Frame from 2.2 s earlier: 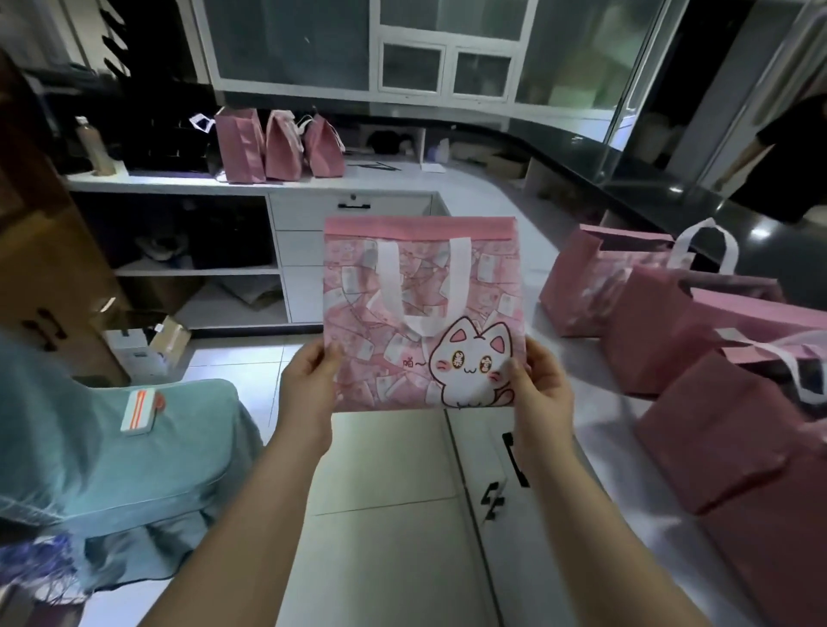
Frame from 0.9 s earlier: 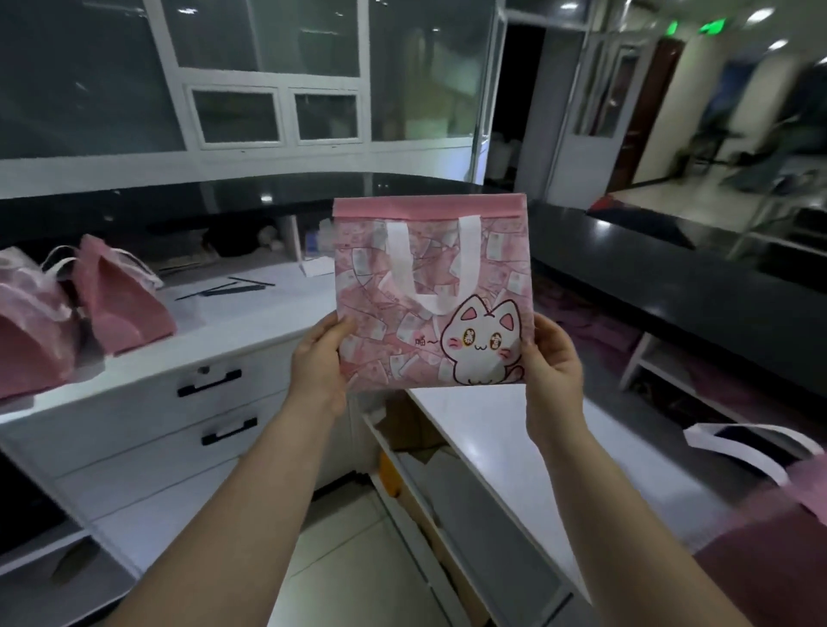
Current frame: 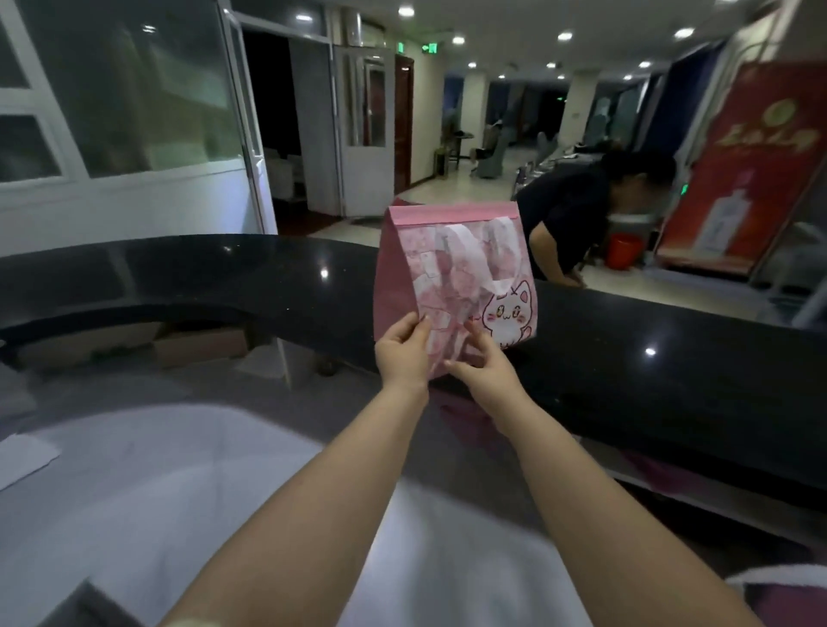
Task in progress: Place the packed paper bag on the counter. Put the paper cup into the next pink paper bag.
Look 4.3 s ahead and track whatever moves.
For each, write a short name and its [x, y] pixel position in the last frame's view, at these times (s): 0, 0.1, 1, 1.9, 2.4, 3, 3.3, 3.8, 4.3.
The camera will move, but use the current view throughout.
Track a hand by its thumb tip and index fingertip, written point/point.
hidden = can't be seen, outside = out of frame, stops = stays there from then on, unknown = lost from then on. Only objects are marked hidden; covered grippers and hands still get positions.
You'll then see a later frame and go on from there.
left hand: [429, 321]/[422, 314] [449, 328]/[445, 319] [403, 310]/[398, 297] [527, 379]/[541, 349] unknown
right hand: [443, 362]/[461, 319] [446, 354]/[470, 316] [447, 320]/[470, 302] [565, 409]/[576, 378] unknown

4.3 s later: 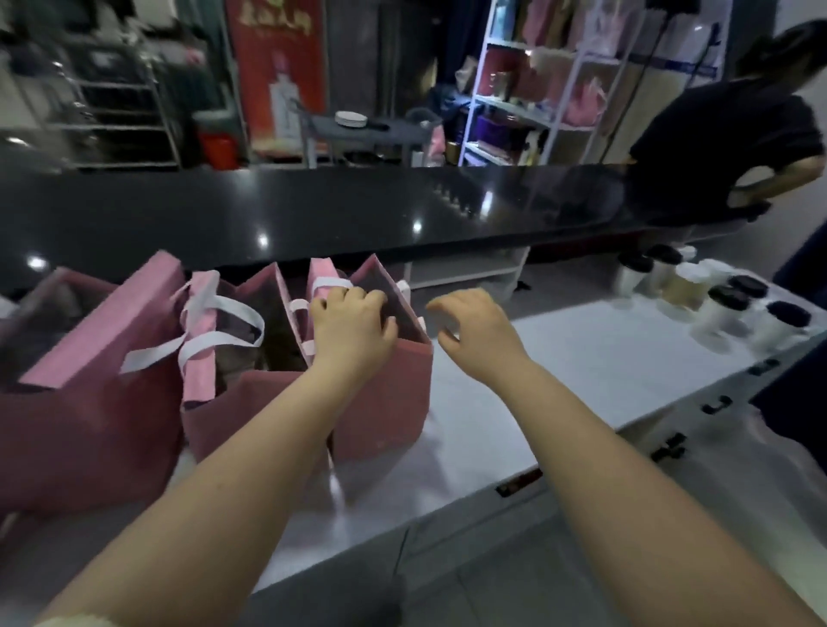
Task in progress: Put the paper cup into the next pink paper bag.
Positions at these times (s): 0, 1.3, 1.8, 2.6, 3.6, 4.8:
pink cat-print paper bag: [377, 368] [404, 338] [418, 357] [571, 334] [641, 286] [643, 285]
left hand: [390, 314]/[379, 309] [449, 338]/[409, 328] [410, 399]/[409, 387] [518, 349]/[526, 338] [612, 305]/[614, 295] [732, 308]/[725, 294]
right hand: [443, 325]/[431, 308] [435, 281]/[436, 279] [476, 332]/[475, 320] [639, 335]/[640, 327] [685, 286]/[687, 281] [718, 312]/[716, 283]

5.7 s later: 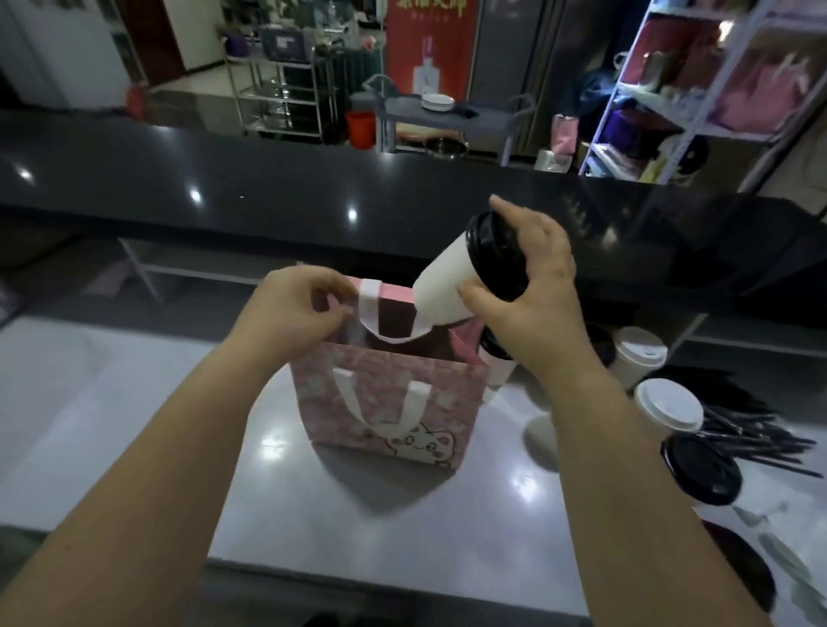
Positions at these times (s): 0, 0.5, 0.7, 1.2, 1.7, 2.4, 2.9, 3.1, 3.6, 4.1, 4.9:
white paper cup with black lid: [468, 269] [324, 308] [334, 337] [323, 334] [301, 343] hidden hidden hidden hidden hidden hidden
white paper cup with black lid: [734, 569] [734, 569] [734, 569] [734, 569] [734, 569] [734, 569] [734, 569] [697, 567] [663, 474] [531, 299] [451, 374]
left hand: [346, 309]/[358, 297] [341, 364]/[366, 267] [328, 385]/[367, 275] [308, 389]/[347, 270] [301, 389]/[332, 269] [374, 305]/[388, 287] [589, 441]/[607, 421] [637, 498]/[657, 470] [620, 438]/[641, 408] [414, 333]/[426, 293] [352, 416]/[381, 291]
right hand: [464, 284]/[492, 197] [340, 341]/[355, 284] [356, 365]/[367, 307] [335, 372]/[351, 302] [317, 376]/[331, 332] [385, 331]/[380, 318] [649, 504]/[662, 462] [695, 579]/[737, 528] [655, 506]/[704, 430] [512, 321]/[564, 243] [440, 387]/[442, 331]

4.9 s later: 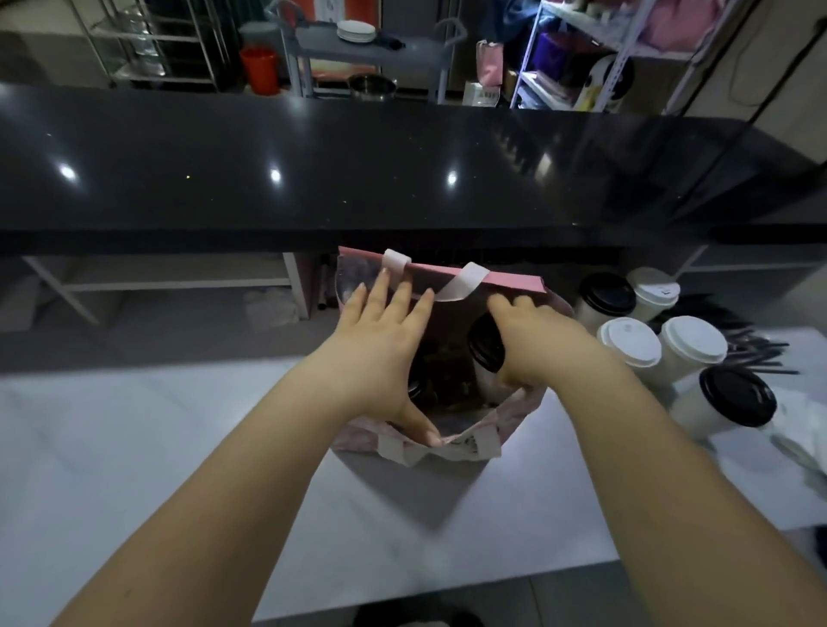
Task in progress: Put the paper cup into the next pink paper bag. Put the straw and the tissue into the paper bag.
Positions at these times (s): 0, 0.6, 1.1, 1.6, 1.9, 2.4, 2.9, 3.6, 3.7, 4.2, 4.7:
white paper cup with black lid: [491, 352] [458, 369] [446, 359] hidden hidden hidden hidden hidden hidden hidden hidden
left hand: [438, 435]/[430, 281] [434, 437]/[423, 284] [434, 440]/[432, 290] [432, 428]/[427, 283] [436, 415]/[431, 284] [508, 349]/[505, 297] outside outside outside/[824, 379] [752, 350]/[734, 330] [734, 332]/[712, 315]
right hand: [506, 375]/[493, 312] [465, 398]/[458, 324] [453, 393]/[438, 306] [433, 384]/[433, 331] [440, 382]/[443, 336] [552, 346]/[546, 317] outside outside outside [770, 349]/[753, 336] [724, 323]/[713, 320]

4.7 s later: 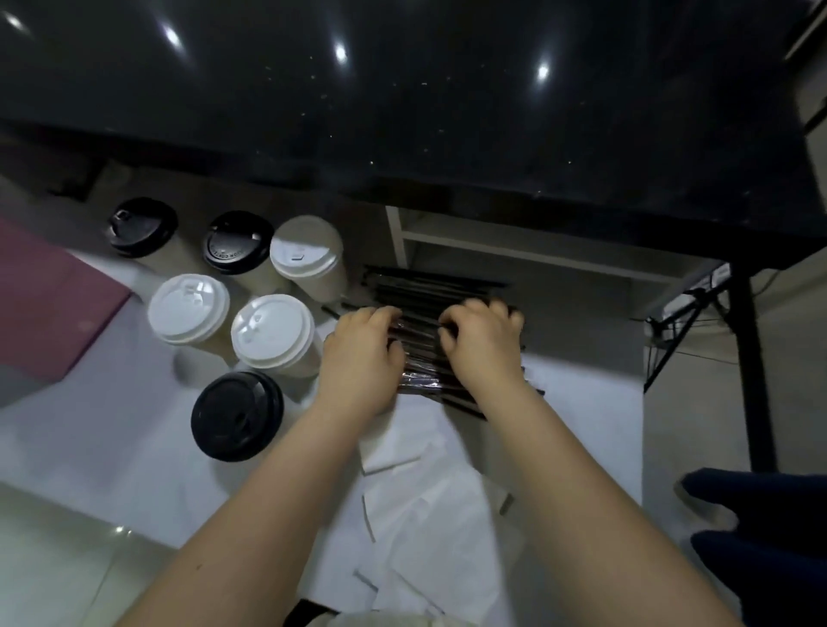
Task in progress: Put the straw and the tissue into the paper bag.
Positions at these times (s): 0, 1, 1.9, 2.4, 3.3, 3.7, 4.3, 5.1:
bunch of wrapped black straws: [420, 317] [423, 300] outside outside outside hidden hidden hidden
left hand: [394, 340]/[394, 308] [365, 337]/[373, 297] outside outside outside outside outside outside
right hand: [444, 326]/[443, 318] [467, 310]/[462, 305] outside outside outside outside outside outside

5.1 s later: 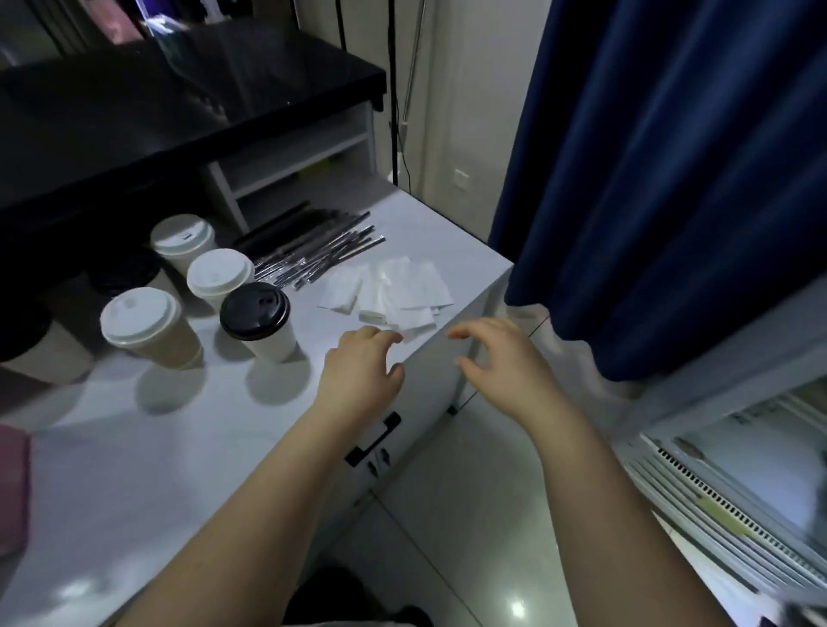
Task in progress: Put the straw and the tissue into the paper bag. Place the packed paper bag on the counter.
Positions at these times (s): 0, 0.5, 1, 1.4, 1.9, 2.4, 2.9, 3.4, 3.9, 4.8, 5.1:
pink cat-print paper bag: [12, 489] [12, 489] [12, 489] [12, 489] [12, 489] [12, 489] [12, 489] [12, 489] [12, 489] outside outside
white tissue: [416, 287] [416, 287] [407, 285] [423, 265] [348, 351] outside outside outside outside hidden hidden
left hand: [397, 362]/[397, 332] [374, 285]/[371, 266] [363, 278]/[360, 264] [393, 294]/[385, 288] [347, 413]/[324, 405] outside outside outside outside outside outside
right hand: [459, 355]/[445, 331] [390, 302]/[410, 282] [397, 284]/[406, 281] [425, 260]/[429, 258] [370, 341]/[364, 346] outside outside outside outside outside outside

